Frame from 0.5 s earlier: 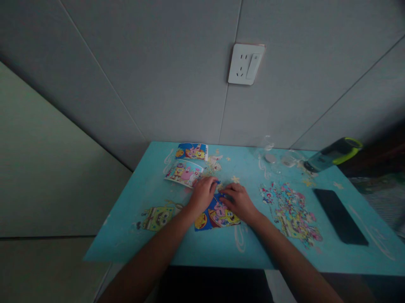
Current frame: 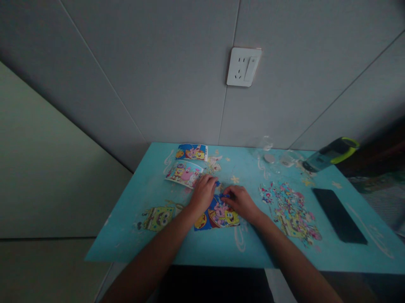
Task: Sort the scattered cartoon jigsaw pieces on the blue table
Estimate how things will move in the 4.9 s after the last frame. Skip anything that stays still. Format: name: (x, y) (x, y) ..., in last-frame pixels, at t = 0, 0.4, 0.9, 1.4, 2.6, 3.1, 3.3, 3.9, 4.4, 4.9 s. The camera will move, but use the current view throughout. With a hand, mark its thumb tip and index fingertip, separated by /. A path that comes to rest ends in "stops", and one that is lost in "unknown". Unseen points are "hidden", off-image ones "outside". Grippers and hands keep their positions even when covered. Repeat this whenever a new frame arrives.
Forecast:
left hand: (215, 185)/(220, 180) (223, 197)/(226, 192) (223, 197)/(223, 193) (218, 189)/(219, 188) (202, 214)/(201, 204) (206, 213)/(208, 200) (206, 211)/(209, 199) (200, 204)/(207, 202) (202, 204)/(204, 204) (202, 198)/(204, 198)
right hand: (223, 199)/(225, 196) (230, 190)/(229, 189) (226, 200)/(227, 195) (233, 191)/(231, 188) (219, 203)/(217, 195) (221, 202)/(222, 201) (226, 197)/(223, 192) (216, 204)/(211, 198) (211, 205)/(210, 204) (214, 202)/(212, 201)

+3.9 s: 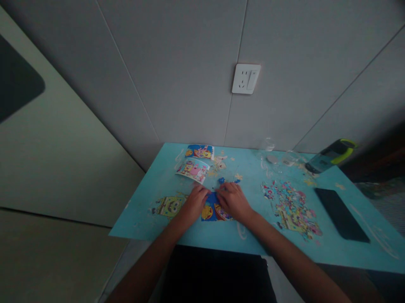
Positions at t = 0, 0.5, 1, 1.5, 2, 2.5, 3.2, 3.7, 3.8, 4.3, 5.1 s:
left hand: (207, 196)/(213, 195) (208, 196)/(210, 196) (208, 191)/(210, 191) (209, 193)/(213, 190) (215, 207)/(217, 204) (218, 191)/(217, 191) (214, 185)/(217, 184) (212, 211)/(212, 203) (211, 210)/(212, 203) (210, 204)/(213, 201) (212, 187)/(212, 188)
right hand: (221, 197)/(216, 192) (216, 198)/(215, 197) (219, 195)/(217, 194) (222, 191)/(219, 190) (225, 186)/(222, 185) (230, 175)/(225, 168) (223, 190)/(222, 188) (224, 195)/(222, 190) (221, 206)/(219, 198) (224, 197)/(226, 197) (221, 203)/(219, 194)

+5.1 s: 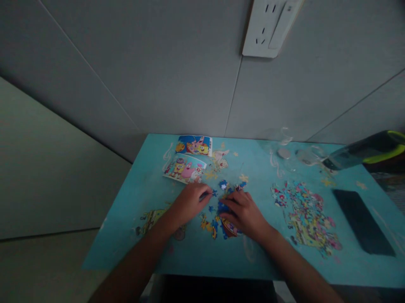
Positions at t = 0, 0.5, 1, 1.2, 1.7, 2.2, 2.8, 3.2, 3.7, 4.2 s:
left hand: (212, 196)/(212, 197) (209, 193)/(210, 190) (208, 224)/(211, 225) (209, 239)/(217, 231) (216, 236)/(220, 232) (214, 237)/(220, 232) stops
right hand: (223, 216)/(220, 203) (229, 203)/(225, 197) (250, 237)/(242, 221) (251, 238)/(244, 223) (263, 243)/(257, 227) (257, 219)/(254, 216) (241, 209)/(234, 203) (263, 232)/(258, 217) (260, 226)/(257, 216) (260, 222)/(257, 212)

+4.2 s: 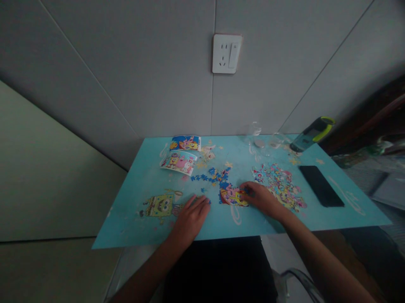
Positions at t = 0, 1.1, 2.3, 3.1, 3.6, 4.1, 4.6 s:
yellow and blue jigsaw section: hidden hidden (215, 203) hidden hidden (199, 197) (199, 197)
left hand: (205, 211)/(211, 208) (206, 206)/(211, 202) (212, 200)/(216, 201) (210, 199)/(215, 196) (209, 198)/(214, 192) (225, 207)/(230, 199) (235, 215)/(237, 201)
right hand: (243, 196)/(241, 189) (241, 190)/(237, 186) (243, 192)/(243, 191) (242, 193)/(242, 194) (243, 191)/(246, 197) (242, 193)/(243, 198) (246, 187)/(244, 190)

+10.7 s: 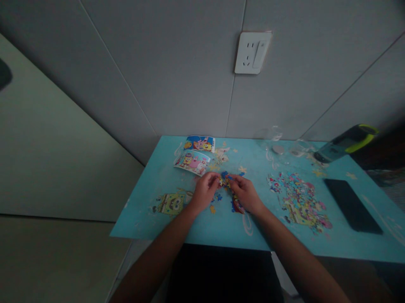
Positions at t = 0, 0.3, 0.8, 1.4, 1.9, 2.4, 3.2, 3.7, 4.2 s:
left hand: (219, 180)/(220, 177) (220, 181)/(221, 179) (221, 181)/(222, 178) (220, 180)/(220, 179) (219, 179)/(218, 175) (218, 179)/(219, 180) (225, 187)/(227, 176) (217, 181)/(218, 174) (218, 186)/(221, 185)
right hand: (229, 181)/(225, 179) (230, 181)/(225, 179) (232, 180)/(227, 176) (233, 178)/(229, 175) (232, 179)/(228, 177) (231, 180)/(229, 180) (226, 182)/(223, 180) (229, 182)/(228, 181) (225, 195)/(225, 193)

